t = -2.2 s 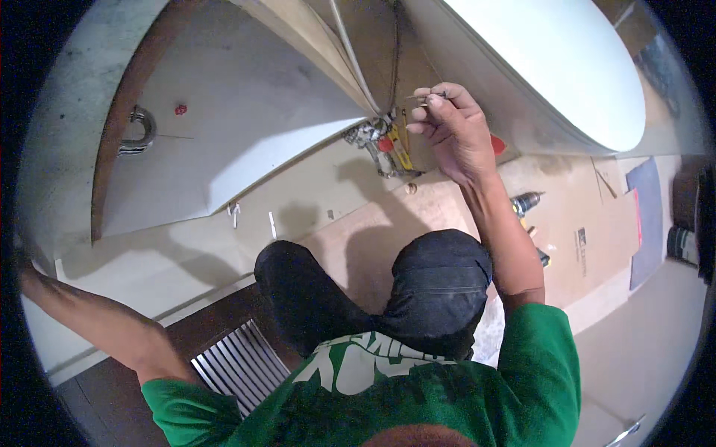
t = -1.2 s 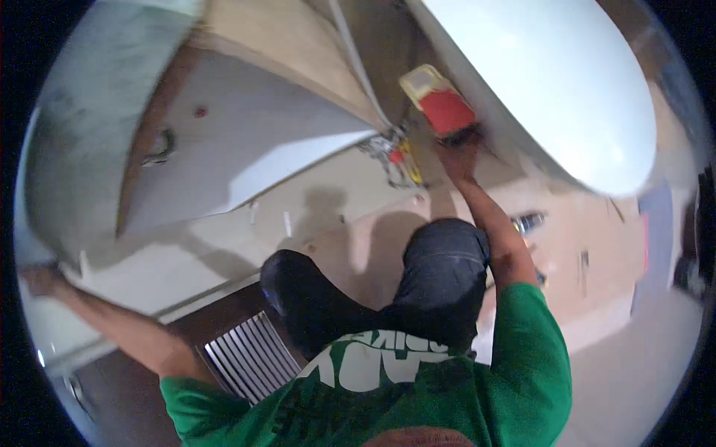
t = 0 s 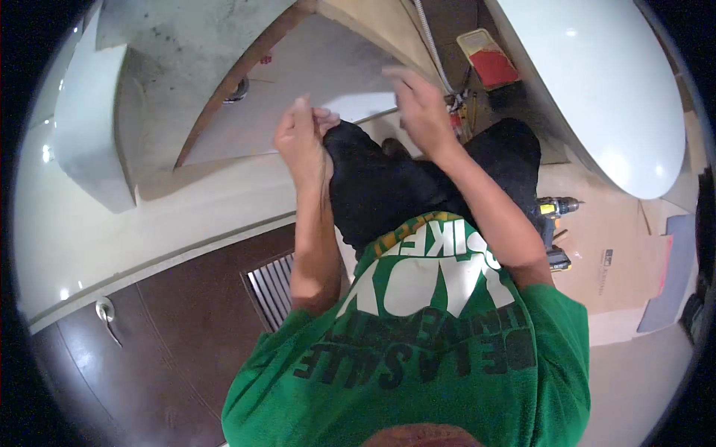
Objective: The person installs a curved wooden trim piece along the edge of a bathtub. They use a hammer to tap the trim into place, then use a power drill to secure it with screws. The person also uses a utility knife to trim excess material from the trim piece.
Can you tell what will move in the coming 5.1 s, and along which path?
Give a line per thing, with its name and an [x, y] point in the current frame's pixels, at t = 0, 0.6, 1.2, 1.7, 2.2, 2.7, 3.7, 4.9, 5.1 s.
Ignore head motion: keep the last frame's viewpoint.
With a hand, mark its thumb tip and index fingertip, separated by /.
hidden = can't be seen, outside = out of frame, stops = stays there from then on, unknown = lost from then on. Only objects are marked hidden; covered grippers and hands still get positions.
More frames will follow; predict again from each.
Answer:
gray and yellow cordless drill: [550, 219] [550, 219] [550, 219] [550, 219] [550, 219] [550, 219] [550, 219] [569, 246] [604, 305]
left hand: [293, 104]/[305, 99] [260, 40]/[288, 15] [283, 23]/[287, 6] [281, 25]/[291, 15] [273, 32]/[306, 11] [283, 27]/[296, 11] [288, 18]/[294, 2] [291, 36]/[287, 28] [285, 27]/[303, 25]
right hand: [394, 91]/[388, 83] [308, 16]/[334, 9] [408, 73]/[412, 63] outside outside outside outside [562, 237]/[578, 237] [604, 296]/[604, 295]

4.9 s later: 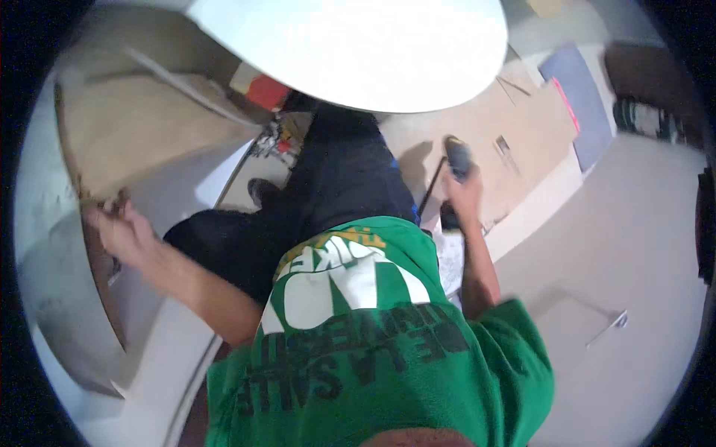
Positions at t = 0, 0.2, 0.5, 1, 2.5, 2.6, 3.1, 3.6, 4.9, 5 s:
gray and yellow cordless drill: [458, 173] [519, 211] [516, 248] [81, 150] [72, 140] [74, 142] [86, 123] [89, 127] [94, 119] [89, 122]
left hand: [107, 194]/[102, 185] [98, 191]/[110, 176] [94, 196]/[110, 193] [100, 207]/[109, 199] [101, 206]/[110, 200] [102, 205]/[112, 199] [102, 203]/[113, 199] [101, 206]/[111, 197] [90, 204]/[97, 163] [87, 198]/[86, 160]
right hand: [444, 173]/[460, 161] [515, 203]/[516, 199] [507, 218]/[481, 168] [168, 95]/[191, 100] [152, 69]/[167, 90] [151, 72]/[168, 89] [167, 60]/[178, 72] [165, 67]/[175, 75] [175, 53]/[183, 77] [171, 59]/[180, 79]

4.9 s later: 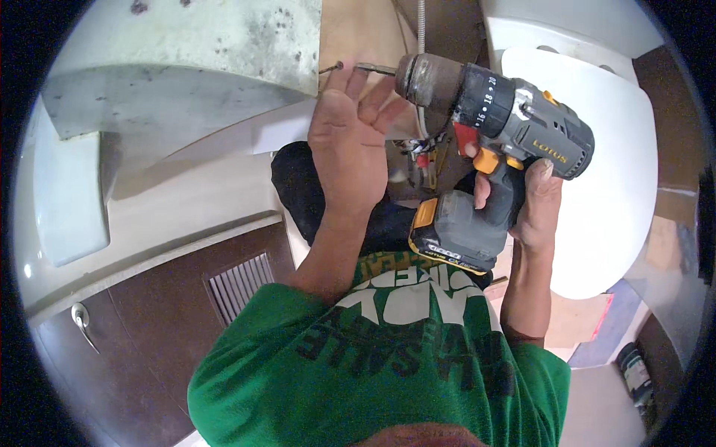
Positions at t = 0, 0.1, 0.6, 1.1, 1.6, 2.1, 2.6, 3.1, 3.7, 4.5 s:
gray and yellow cordless drill: [506, 141] [506, 139] [500, 139] [499, 137] [512, 126] [505, 120] [502, 129] [504, 130] [501, 113] [510, 138]
long dark screw: [330, 68] [330, 68] [337, 68] [340, 67] [341, 67] [338, 67] [335, 66] [324, 73] [324, 72] [302, 57]
left hand: [320, 96]/[352, 64] [317, 83]/[349, 50] [324, 80]/[338, 52] [331, 76]/[350, 52] [326, 76]/[349, 53] [318, 75]/[341, 50] [317, 79]/[338, 52] [321, 74]/[347, 54] [319, 77]/[340, 54] [293, 84]/[296, 73]
right hand: [543, 151]/[501, 131] [541, 156]/[499, 130] [535, 154]/[496, 127] [532, 150]/[492, 128] [543, 145]/[500, 120] [551, 140]/[500, 109] [532, 143]/[495, 118] [518, 145]/[504, 124] [538, 129]/[489, 102] [547, 74]/[529, 61]

